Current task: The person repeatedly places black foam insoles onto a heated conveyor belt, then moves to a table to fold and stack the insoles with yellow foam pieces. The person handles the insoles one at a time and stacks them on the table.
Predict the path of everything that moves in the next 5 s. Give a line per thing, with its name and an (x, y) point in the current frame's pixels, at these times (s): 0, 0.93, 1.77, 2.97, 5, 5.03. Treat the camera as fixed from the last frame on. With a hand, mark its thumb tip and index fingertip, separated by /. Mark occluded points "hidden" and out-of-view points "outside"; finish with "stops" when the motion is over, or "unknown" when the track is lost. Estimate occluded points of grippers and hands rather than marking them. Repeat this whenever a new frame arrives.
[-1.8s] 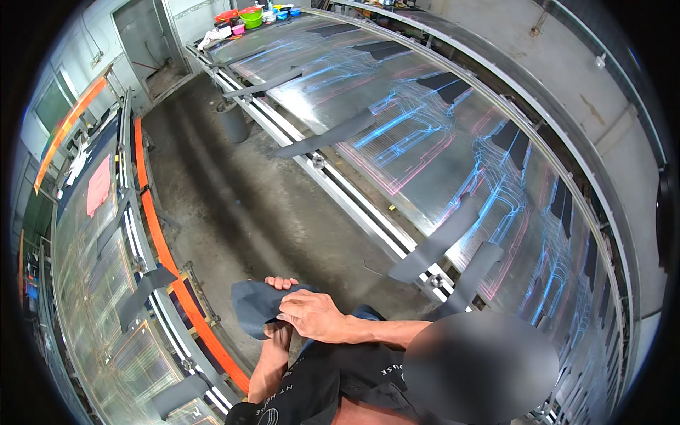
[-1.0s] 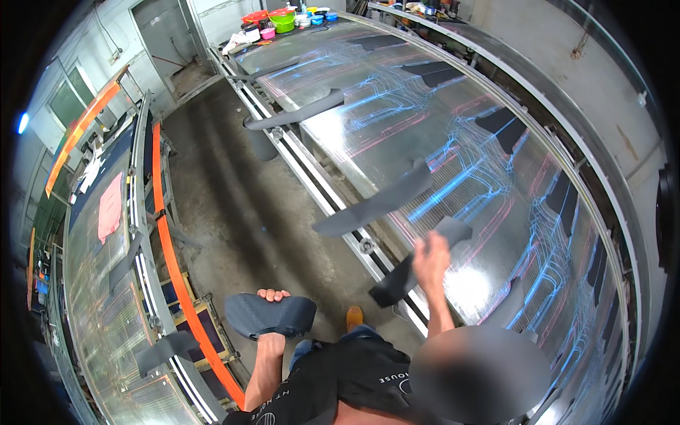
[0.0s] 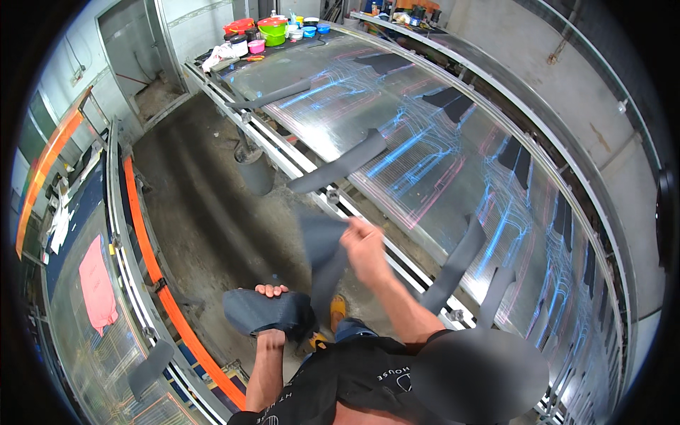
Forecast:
stack of dark fabric strips: (267, 312) (215, 235) (173, 223) (283, 376) (333, 383) (321, 385)
dark fabric strip: (324, 255) (371, 185) hidden hidden hidden hidden
dark fabric strip: hidden (204, 233) (303, 123) hidden hidden hidden
dark fabric strip: hidden hidden hidden (278, 380) (130, 326) (130, 326)
dark fabric strip: hidden hidden hidden hidden (297, 415) (282, 424)
left hand: (245, 289)/(261, 292) (213, 221)/(218, 219) (166, 219)/(171, 213) (276, 387)/(266, 385) (338, 402)/(323, 399) (340, 404)/(323, 402)
right hand: (340, 232)/(335, 226) (229, 239)/(222, 224) (308, 90)/(322, 88) (252, 364)/(248, 369) (269, 424)/outside outside

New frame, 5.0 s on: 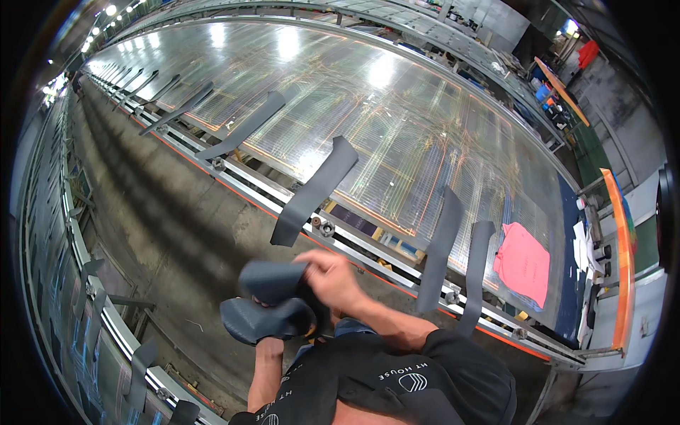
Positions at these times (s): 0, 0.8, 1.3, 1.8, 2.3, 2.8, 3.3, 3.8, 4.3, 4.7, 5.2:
stack of dark fabric strips: (263, 320) (212, 291) (167, 265) (163, 238) (146, 219) (128, 199) (130, 189) (128, 182) (110, 172) (100, 162) (102, 154)
dark fabric strip: (283, 283) (374, 212) stops
dark fabric strip: hidden hidden (169, 258) (277, 156) (268, 150) stops
dark fabric strip: hidden hidden hidden hidden hidden (125, 189) (201, 114) (198, 125) (199, 115) stops
dark fabric strip: hidden hidden hidden hidden hidden hidden hidden hidden hidden (100, 138) (166, 112)
left hand: (242, 299)/(256, 303) (210, 273)/(215, 270) (177, 247)/(180, 244) (153, 225)/(155, 223) (148, 208)/(148, 203) (134, 187)/(135, 185) (122, 180)/(125, 176) (119, 177)/(121, 171) (115, 185)/(116, 178) (101, 156)/(104, 152) (100, 150)/(102, 147)
right hand: (305, 268)/(297, 265) (231, 281)/(221, 255) (183, 233)/(176, 229) (291, 130)/(296, 129) (147, 210)/(144, 189) (134, 170)/(131, 167) (202, 101)/(201, 102) (207, 98)/(213, 90) (109, 166)/(107, 158) (107, 127)/(107, 126) (178, 95)/(185, 87)

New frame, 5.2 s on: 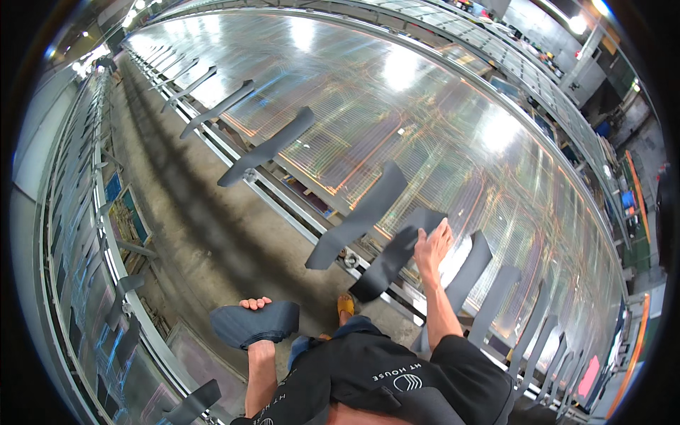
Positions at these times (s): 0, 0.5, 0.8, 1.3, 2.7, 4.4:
stack of dark fabric strips: (254, 322) (221, 284) (196, 261) (192, 246) (151, 194) (144, 158)
dark fabric strip: hidden hidden (186, 262) (203, 208) (297, 170) (297, 170)
dark fabric strip: hidden hidden hidden hidden (147, 187) (237, 121)
left hand: (238, 305)/(245, 305) (222, 272)/(226, 265) (194, 246)/(202, 247) (186, 226)/(197, 227) (153, 182)/(158, 180) (143, 171)/(145, 163)
right hand: (421, 232)/(437, 222) (236, 296)/(227, 280) (205, 274)/(201, 267) (229, 187)/(223, 186) (154, 169)/(151, 164) (139, 152)/(142, 137)

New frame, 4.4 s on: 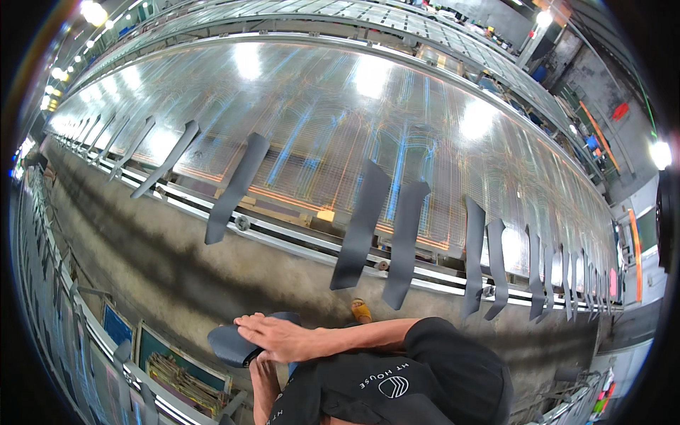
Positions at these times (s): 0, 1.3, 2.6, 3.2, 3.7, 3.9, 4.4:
stack of dark fabric strips: (238, 343) (224, 357) (171, 314) (135, 297) (128, 283) (119, 276) (111, 261)
dark fabric strip: hidden (207, 361) (276, 206) stops
dark fabric strip: hidden hidden hidden (105, 284) (169, 185) (180, 180) (160, 169)
left hand: (259, 362)/(254, 351) (247, 355)/(229, 353) (192, 333)/(184, 321) (155, 324)/(149, 306) (113, 275)/(116, 270) (107, 272)/(111, 264) (111, 255)/(110, 250)
right hand: (261, 355)/(244, 330) (225, 364)/(215, 355) (168, 281)/(164, 264) (121, 286)/(119, 283) (184, 161)/(186, 164) (195, 163)/(202, 159) (100, 256)/(97, 246)

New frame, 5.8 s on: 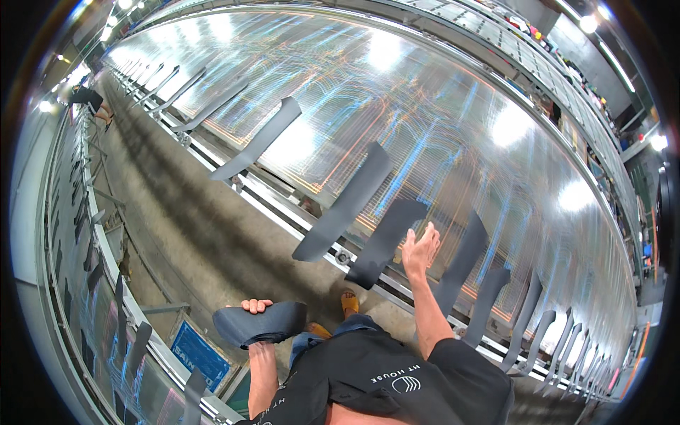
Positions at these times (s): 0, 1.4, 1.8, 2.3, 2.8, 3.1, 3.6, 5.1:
stack of dark fabric strips: (260, 322) (183, 256) (179, 245) (154, 218) (147, 202) (144, 186) (157, 183) (126, 159)
dark fabric strip: hidden hidden hidden hidden (135, 198) (134, 188) (232, 146) (216, 122)
left hand: (229, 305)/(246, 309) (167, 240)/(174, 240) (163, 232)/(170, 229) (153, 208)/(156, 204) (146, 191)/(149, 188) (145, 177)/(149, 176) (150, 177)/(153, 171) (120, 156)/(123, 150)
right hand: (408, 230)/(419, 224) (303, 159)/(299, 162) (231, 181)/(231, 169) (155, 223)/(150, 214) (143, 204)/(143, 198) (144, 184)/(143, 180) (239, 122)/(241, 125) (190, 98)/(197, 93)

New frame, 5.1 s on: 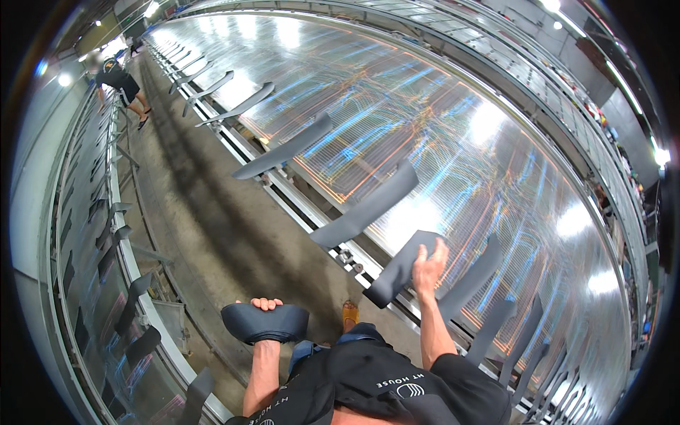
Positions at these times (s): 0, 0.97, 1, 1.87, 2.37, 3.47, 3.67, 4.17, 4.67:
stack of dark fabric strips: (266, 322) (205, 242) (208, 241) (179, 192) (167, 175) (152, 137) (148, 137) (148, 130) (148, 121)
dark fabric strip: (402, 269) (413, 259) (413, 259) (413, 259) (413, 259) hidden hidden hidden hidden
dark fabric strip: hidden (232, 219) (250, 212) (315, 174) (315, 174) (315, 174) (315, 174) hidden hidden
dark fabric strip: hidden hidden hidden hidden (197, 149) (257, 130) stops
dark fabric strip: hidden hidden hidden hidden hidden (139, 130) (147, 110) (212, 102) (197, 86)
left hand: (237, 302)/(255, 306) (198, 226)/(207, 230) (197, 222)/(205, 227) (174, 184)/(180, 179) (164, 165)/(168, 164) (151, 134)/(155, 130) (150, 131)/(155, 124) (144, 125)/(148, 121) (146, 119)/(149, 113)
right hand: (415, 245)/(428, 240) (242, 205)/(240, 202) (260, 194)/(256, 191) (182, 200)/(177, 181) (201, 132)/(199, 131) (156, 142)/(154, 137) (164, 113)/(163, 112) (231, 92)/(239, 90) (148, 119)/(148, 113)

